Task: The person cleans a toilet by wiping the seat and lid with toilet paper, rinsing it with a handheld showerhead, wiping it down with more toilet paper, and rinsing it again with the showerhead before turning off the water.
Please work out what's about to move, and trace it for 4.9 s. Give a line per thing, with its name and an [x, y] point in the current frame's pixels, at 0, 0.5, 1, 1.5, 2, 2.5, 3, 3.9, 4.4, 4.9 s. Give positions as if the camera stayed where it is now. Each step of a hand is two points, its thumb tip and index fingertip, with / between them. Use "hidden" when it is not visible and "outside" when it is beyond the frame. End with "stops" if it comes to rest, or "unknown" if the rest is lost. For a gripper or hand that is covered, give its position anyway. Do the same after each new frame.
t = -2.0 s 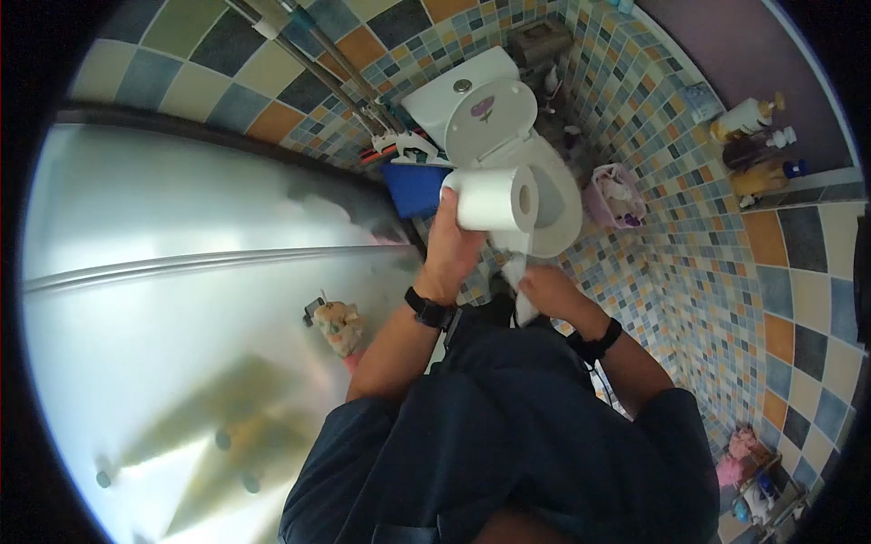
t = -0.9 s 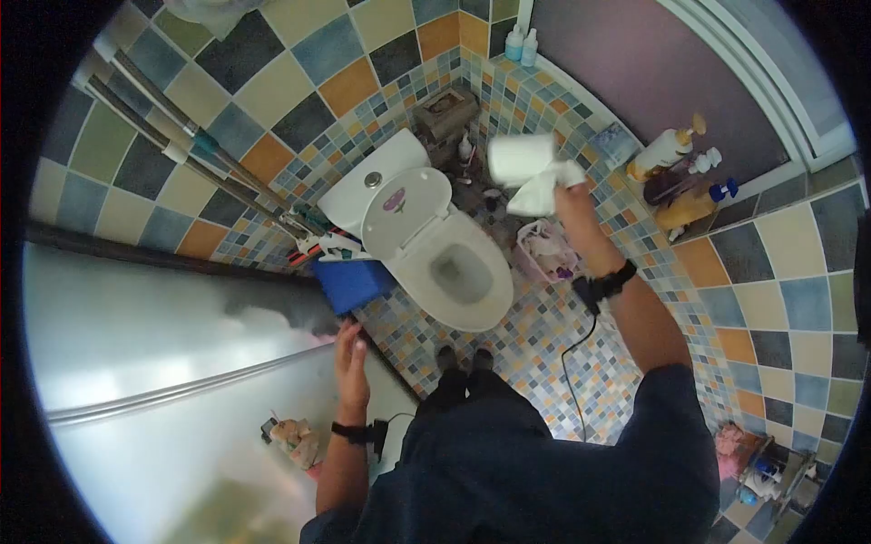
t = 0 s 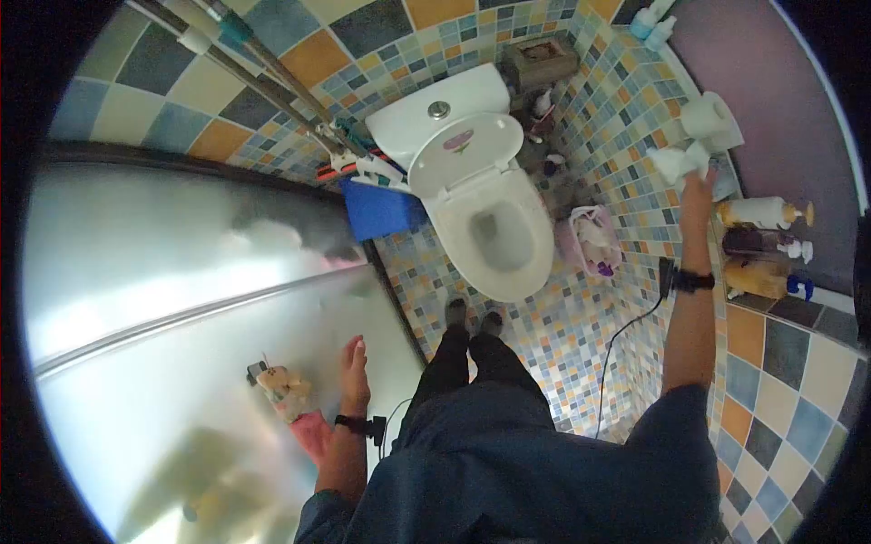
crumpled wad of toilet paper: [678, 162] [568, 231] [524, 178] [498, 185] [431, 226] [474, 291] [461, 234] [526, 252] [534, 245] [491, 283]
left hand: [358, 343]/[361, 337] [409, 324]/[403, 317] [403, 325]/[399, 321] [396, 311]/[397, 309] [389, 310]/[391, 310] [390, 310]/[393, 310] [395, 307]/[398, 307] stops
right hand: [694, 166]/[702, 156] [568, 234]/[577, 230] [528, 182]/[532, 174] [497, 193]/[502, 181] [443, 229]/[434, 226] [483, 293]/[477, 290] [468, 238]/[459, 234] [536, 247]/[529, 246] [540, 248]/[534, 245] [494, 290]/[490, 282]

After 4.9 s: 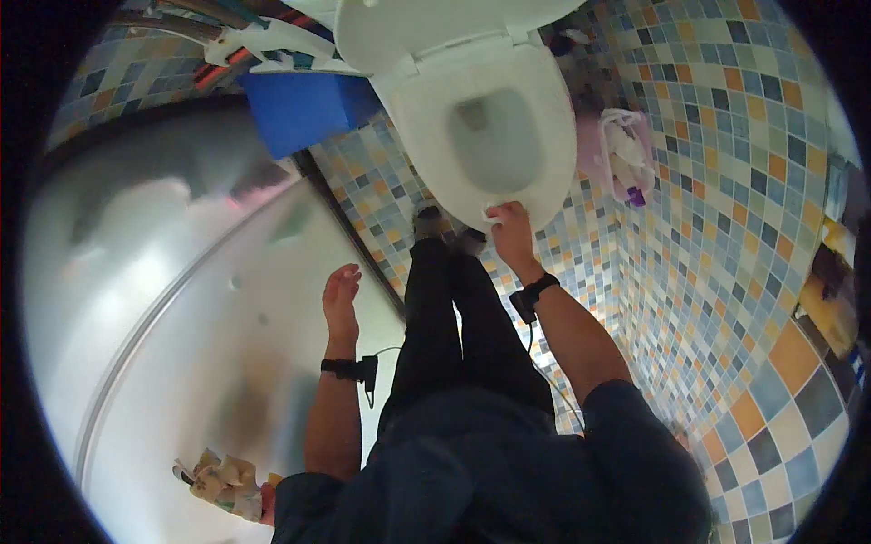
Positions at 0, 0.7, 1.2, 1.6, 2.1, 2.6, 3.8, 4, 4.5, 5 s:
crumpled wad of toilet paper: [490, 215] outside outside [440, 28] [520, 40] outside outside [552, 11] outside [556, 2]
right hand: [494, 225]/[488, 213] [539, 16]/outside outside [444, 47]/[446, 8] [543, 54]/[531, 17] outside outside [544, 9]/[559, 9] outside [544, 6]/[559, 0]

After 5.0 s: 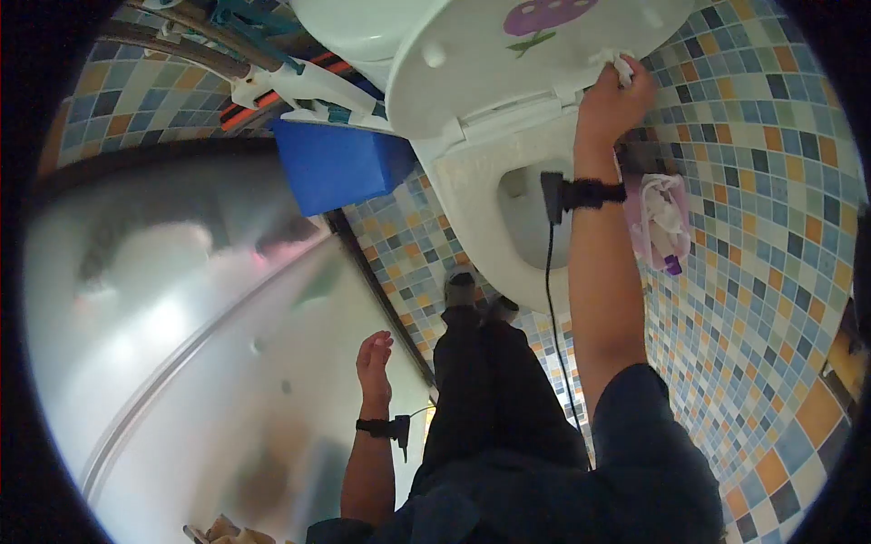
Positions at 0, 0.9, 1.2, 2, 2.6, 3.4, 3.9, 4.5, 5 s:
crumpled wad of toilet paper: [614, 65] [518, 83] [501, 69] [514, 51] [437, 96] [514, 91] [493, 97] [645, 64] [649, 95]
white toilet lid with purple sticker: [531, 48] [531, 48] [531, 48] [531, 48] [543, 39] [531, 41] [543, 41] [557, 42] [558, 43]
left hand: [378, 340]/[384, 334] [373, 343]/[378, 334] [364, 338]/[371, 326] [452, 133]/outside [464, 109]/outside [441, 22]/[408, 34] [446, 19]/[407, 33] [419, 22]/[410, 35] [418, 36]/[413, 38]
right hand: [601, 70]/[617, 64] [513, 79]/[536, 70] [486, 60]/[506, 61] [484, 47]/[510, 37] [405, 100]/[426, 76] [503, 90]/[517, 87] [473, 87]/[481, 84] [635, 51]/[641, 51] [634, 113]/[654, 75]

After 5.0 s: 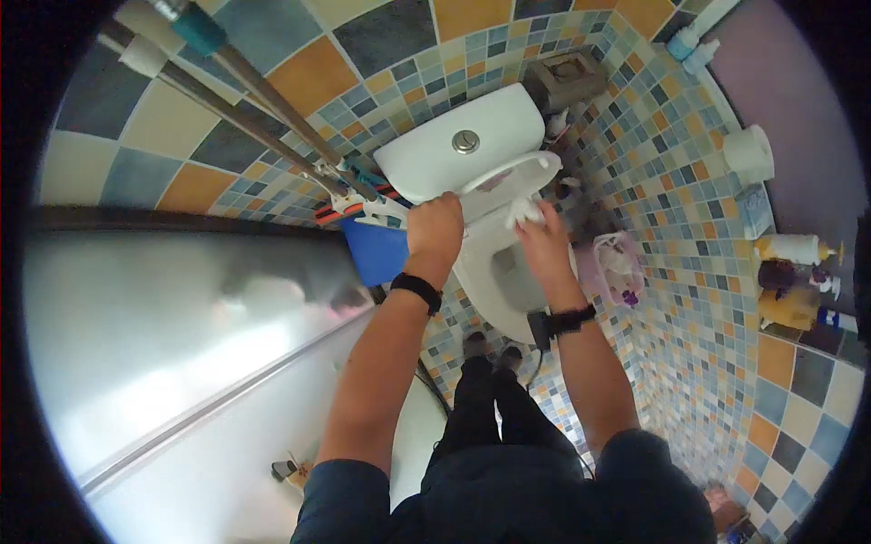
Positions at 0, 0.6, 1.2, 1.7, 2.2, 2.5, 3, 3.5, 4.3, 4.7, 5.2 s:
crumpled wad of toilet paper: [524, 212] [539, 204] [579, 213] [530, 249] [477, 298] [502, 214] [528, 200] [490, 193] [511, 179] [646, 209] [621, 261]
white toilet lid with purple sticker: [501, 188] [503, 225] [513, 238] [515, 267] [517, 275] [512, 276] [512, 276] [512, 276] [512, 276] [526, 261] [501, 192]
left hand: [447, 209]/[445, 208] [465, 250]/[464, 251] [480, 285]/[477, 285] [500, 324]/[497, 315] [510, 338]/[511, 325] [509, 334]/[510, 325] [512, 337]/[514, 331] [512, 339]/[515, 333] [512, 335]/[512, 333] [502, 316]/[503, 302] [457, 215]/[453, 200]
right hand: [518, 221]/[527, 203] [548, 212]/[542, 201] [582, 216]/[575, 208] [545, 257]/[529, 255] [485, 296]/[479, 294] [499, 217]/[499, 217] [526, 200]/[524, 199] [484, 194]/[485, 191] [508, 187]/[509, 180] [644, 210]/[647, 204] [624, 291]/[624, 288]

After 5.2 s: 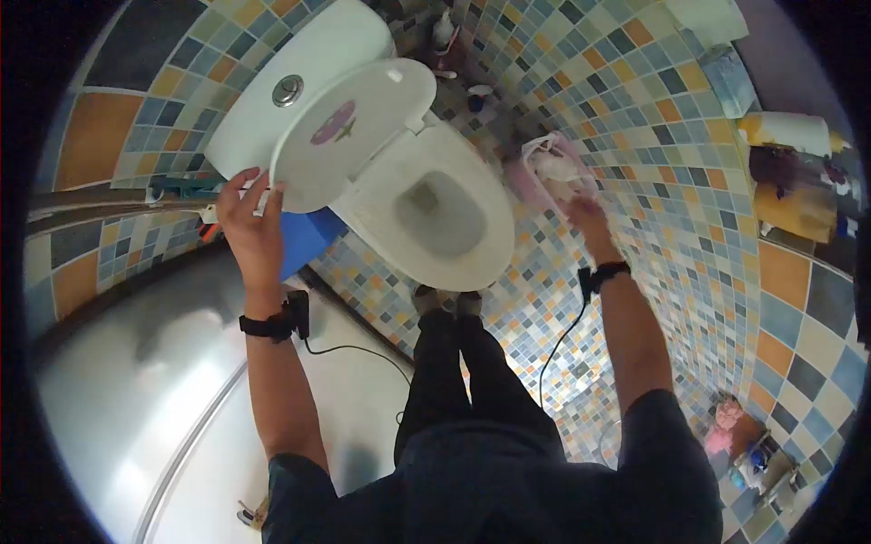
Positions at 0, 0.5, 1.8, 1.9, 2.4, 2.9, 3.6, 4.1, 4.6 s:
white toilet lid with purple sticker: [350, 132] [343, 126] [342, 115] stops
white toilet seat: [435, 214] [432, 214] [337, 153] [346, 148] [346, 143] [351, 144] [367, 136] stops
left hand: [284, 189]/[272, 174] [270, 179]/[263, 167] [301, 360]/[276, 346] [307, 360]/[283, 348] [326, 340]/[298, 319] [319, 341]/[292, 321] [316, 320]/[291, 294] [309, 268]/[278, 233] [472, 363]/[466, 332]
right hand: [571, 206]/[570, 201] [494, 257]/[511, 254] [318, 81]/[365, 80] [343, 79]/[390, 73] [372, 103]/[377, 84] [370, 84]/[373, 73] [459, 143]/[468, 138] [630, 372]/[635, 375] [650, 521]/[654, 521]

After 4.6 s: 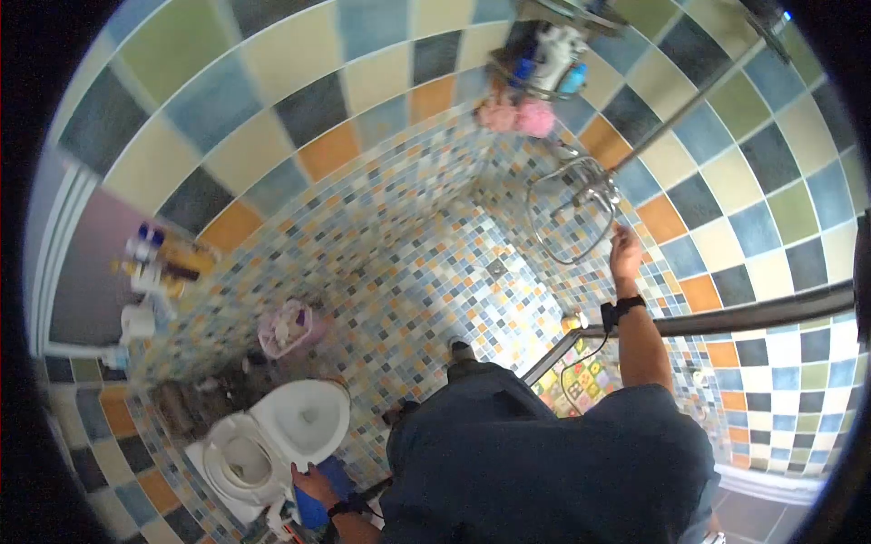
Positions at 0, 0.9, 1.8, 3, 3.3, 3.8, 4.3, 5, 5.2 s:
chrome handheld showerhead: hidden hidden [550, 194] [259, 419] [240, 430] [279, 469] [297, 438] [298, 411] [261, 400]
left hand: [306, 463]/[289, 462] [351, 351]/[333, 330] [371, 381]/[354, 365] [261, 450]/[259, 442] [275, 471]/[273, 465] [295, 477]/[292, 472] [339, 482]/[337, 479] [341, 491]/[341, 488] [342, 490]/[341, 488]
right hand: [615, 233]/[620, 223] [606, 193]/[613, 182] [561, 225]/[568, 223] [283, 428]/[275, 413] [267, 443]/[262, 432] [294, 469]/[281, 460] [318, 443]/[306, 431] [320, 406]/[309, 394] [289, 403]/[284, 390]

